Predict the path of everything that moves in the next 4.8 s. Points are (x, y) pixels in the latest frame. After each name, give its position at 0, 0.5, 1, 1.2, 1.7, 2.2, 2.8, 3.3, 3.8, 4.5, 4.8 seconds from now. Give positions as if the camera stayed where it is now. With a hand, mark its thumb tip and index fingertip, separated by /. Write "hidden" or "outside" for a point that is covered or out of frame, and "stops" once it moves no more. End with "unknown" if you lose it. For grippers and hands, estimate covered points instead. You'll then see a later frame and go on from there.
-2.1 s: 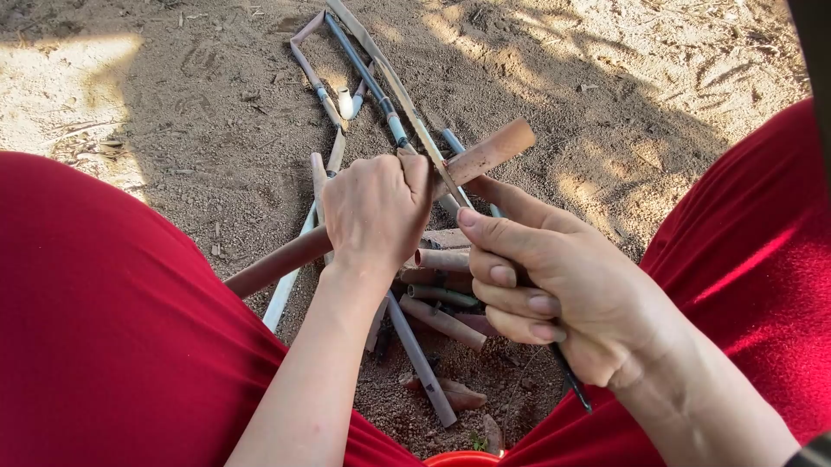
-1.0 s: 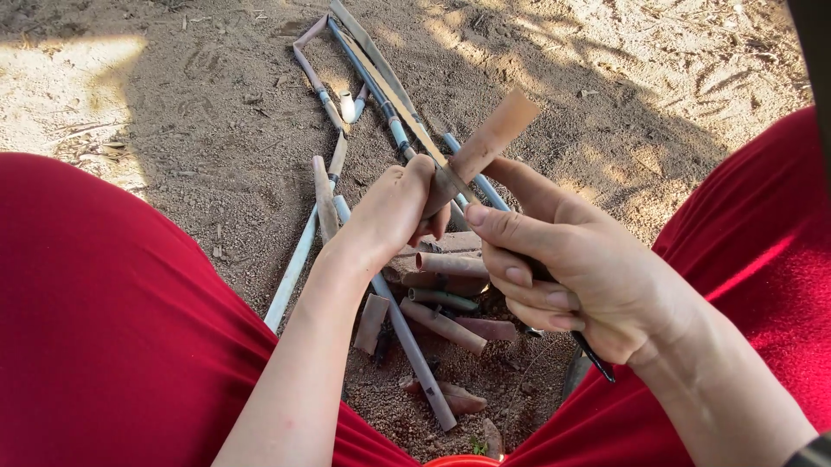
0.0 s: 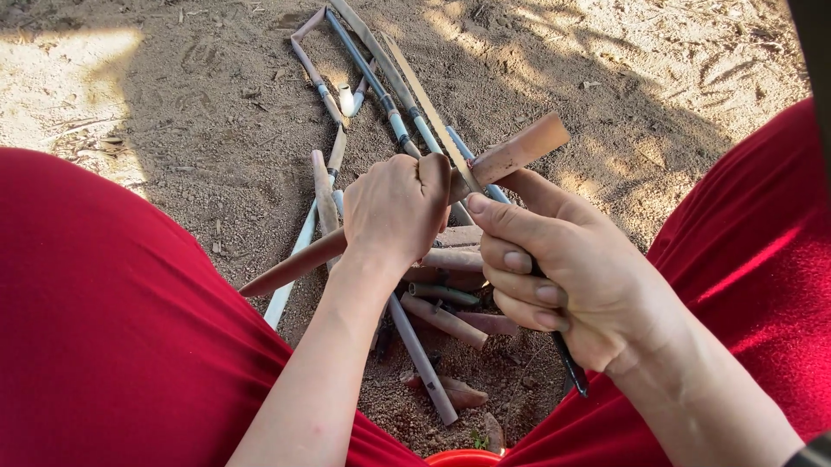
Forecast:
hand saw with black handle: (473, 185) (475, 179) (471, 188) (467, 190) (472, 175) (476, 167) (454, 180) (457, 179) (472, 171) (468, 163) (466, 162)
short pinkish-brown pipe: (409, 208) (408, 209) (417, 213) (413, 209) (409, 202) (415, 202) (395, 195) (390, 191) (409, 184) stops
left hand: (434, 164)/(436, 225) (435, 155)/(430, 212) (428, 154)/(448, 224) (425, 152)/(438, 231) (431, 154)/(421, 209) (441, 156)/(433, 215) (411, 133)/(415, 205) (413, 137)/(417, 193) (416, 127)/(440, 191) (420, 125)/(429, 197) (419, 122)/(438, 196)
right hand: (482, 202)/(462, 186) (484, 195)/(468, 192) (488, 209)/(451, 161) (482, 212)/(443, 173) (476, 194)/(457, 184) (483, 184)/(473, 199) (471, 208)/(440, 147) (469, 204)/(434, 160) (482, 194)/(458, 137) (480, 183)/(445, 155) (482, 188)/(445, 138)

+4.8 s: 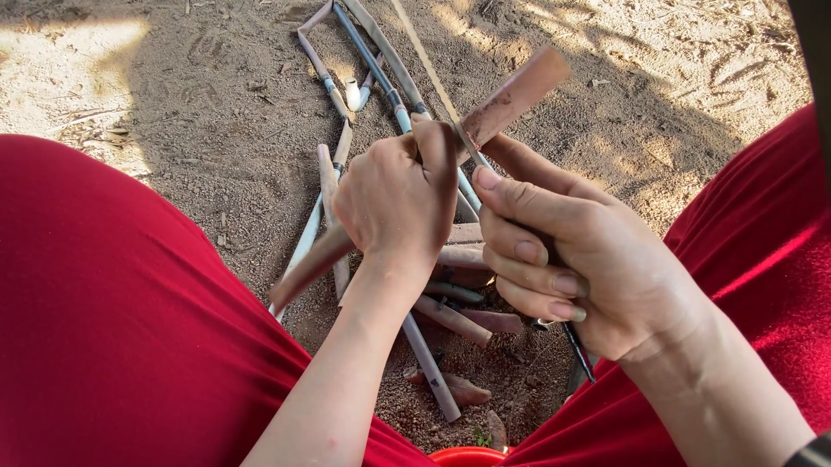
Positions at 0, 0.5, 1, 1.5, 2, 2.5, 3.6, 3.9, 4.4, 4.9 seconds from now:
hand saw with black handle: (476, 157) (477, 172) (476, 175) (479, 168) (480, 169) (481, 173) (483, 169) (494, 157) (489, 172) (562, 177)
short pinkish-brown pipe: (415, 182) (437, 181) (442, 177) (411, 192) (412, 189) (416, 188) (416, 192) (415, 188) (411, 181) (389, 277)
left hand: (428, 116)/(446, 191) (428, 131)/(443, 215) (436, 135)/(454, 186) (430, 131)/(436, 197) (430, 125)/(443, 202) (432, 126)/(432, 194) (434, 139)/(435, 203) (450, 140)/(444, 200) (433, 125)/(437, 192) (463, 268)/(411, 253)
right hand: (493, 184)/(455, 132) (499, 197)/(455, 135) (499, 204)/(455, 130) (492, 196)/(459, 166) (499, 193)/(460, 158) (498, 197)/(455, 143) (495, 194)/(482, 191) (507, 174)/(497, 187) (507, 187)/(493, 180) (559, 185)/(577, 200)

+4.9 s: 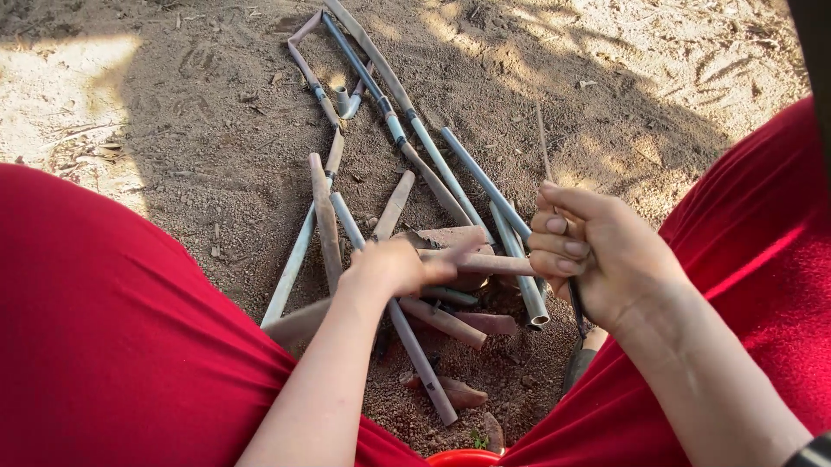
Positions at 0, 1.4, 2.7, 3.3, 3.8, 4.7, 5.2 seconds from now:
hand saw with black handle: (549, 179) (501, 235) (503, 193) (482, 232) (492, 199) (473, 210) (453, 235)
short pinkish-brown pipe: (383, 283) hidden (373, 310) stops
long jointed grey and pink pipe with black bindings: (500, 265) (468, 292) (469, 124) (502, 189) (482, 187) (482, 174) (465, 202)
left hand: (458, 271)/(406, 258) (444, 322)/(420, 278) (420, 138)/(428, 195) (443, 198)/(448, 238) (430, 225)/(438, 213) (414, 194)/(421, 168) (404, 221)/(385, 220)
right hand: (547, 187)/(565, 202) (494, 239)/(500, 252) (505, 198)/(501, 150) (478, 223)/(466, 221) (491, 193)/(493, 171) (484, 204)/(461, 149) (452, 241)/(443, 183)

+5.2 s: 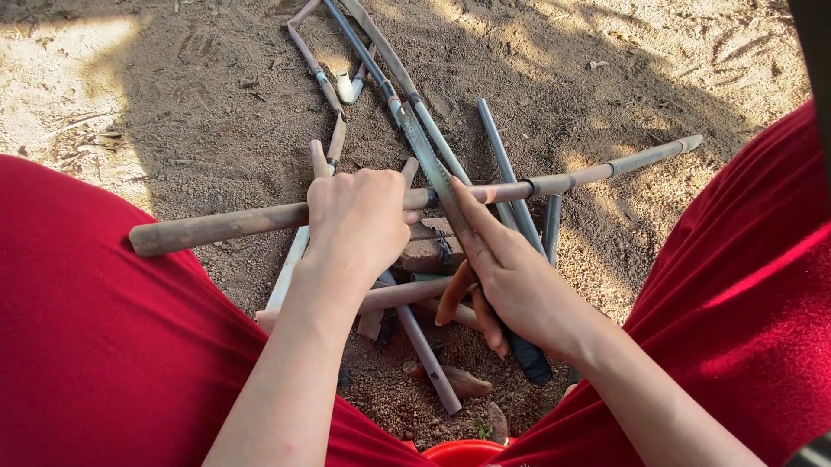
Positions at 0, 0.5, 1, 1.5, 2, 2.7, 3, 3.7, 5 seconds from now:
hand saw with black handle: (460, 227) (455, 212) (441, 206) (457, 212) (479, 245) (477, 276) (441, 291) (431, 276) (423, 252)
long jointed grey and pink pipe with black bindings: (474, 195) (466, 185) (459, 198) (473, 204) (479, 198) (469, 216) (444, 228) (434, 214) (429, 201)
left hand: (409, 212)/(390, 211) (394, 205)/(383, 203) (377, 213)/(385, 203) (381, 216)/(398, 211) (396, 215)/(398, 209) (408, 241)/(397, 238) (373, 213)/(366, 269) (349, 220)/(356, 263) (349, 215)/(362, 260)
right hand: (460, 234)/(450, 173) (456, 216)/(445, 165) (446, 213)/(436, 167) (474, 231)/(453, 185) (483, 262)/(462, 207) (480, 289)/(490, 287) (444, 306)/(451, 306) (438, 294)/(450, 307) (433, 275)/(449, 275)

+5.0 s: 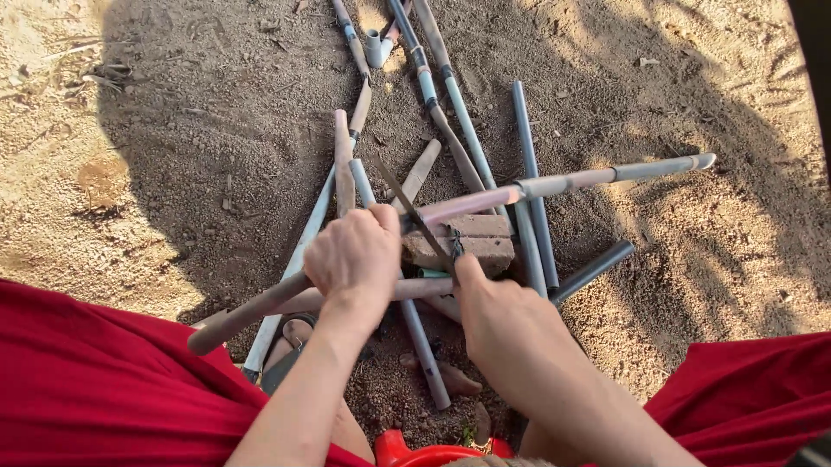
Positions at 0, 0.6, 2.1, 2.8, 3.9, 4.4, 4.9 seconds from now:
hand saw with black handle: (451, 269) (491, 254) (450, 284) (508, 230) (481, 289) (489, 299) (460, 237)
long jointed grey and pink pipe with black bindings: (461, 205) (463, 200) (442, 200) (465, 205) (460, 206) (464, 206) (482, 209)
left hand: (372, 205)/(380, 257) (376, 196)/(375, 237) (356, 199)/(359, 228) (386, 184)/(384, 224) (392, 239)/(384, 211) (403, 239)/(387, 225) (415, 245)/(404, 234)
right hand: (458, 297)/(474, 298) (488, 271)/(482, 268) (455, 310)/(474, 312) (511, 237)/(482, 244) (506, 329)/(477, 249) (517, 346)/(485, 269) (481, 273)/(460, 208)

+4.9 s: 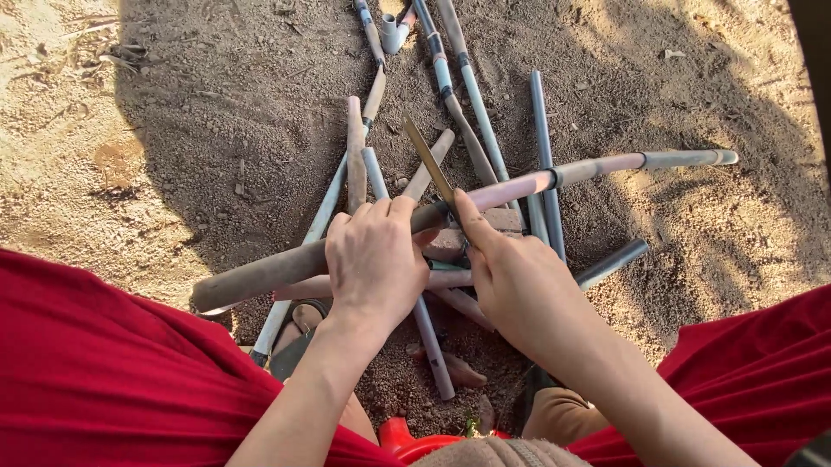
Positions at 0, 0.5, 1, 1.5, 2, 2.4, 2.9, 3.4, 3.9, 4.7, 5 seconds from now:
hand saw with black handle: (464, 223) (540, 237) (490, 248) (470, 238) (473, 230) (477, 227) (483, 204) (488, 199) (574, 214) (466, 235) (468, 229)
long jointed grey and pink pipe with black bindings: (487, 197) (480, 195) (483, 177) (497, 181) (503, 190) (502, 186) (505, 179) (509, 179) (497, 199) stops
left hand: (419, 232)/(408, 220) (404, 189)/(403, 229) (396, 202)/(417, 237) (411, 196)/(419, 225) (419, 201)/(426, 243) (418, 197)/(424, 250) (436, 185)/(432, 230) (442, 185)/(431, 234) (416, 197)/(409, 232) (387, 182)/(393, 218) (391, 178)/(392, 223)
right hand: (484, 259)/(464, 195) (536, 253)/(544, 172) (486, 263)/(483, 203) (470, 261)/(476, 192) (476, 251)/(470, 191) (475, 247)/(467, 202) (487, 234)/(482, 189) (491, 222)/(486, 182) (556, 165)/(524, 147) (477, 248)/(455, 196) (476, 242)/(456, 209)

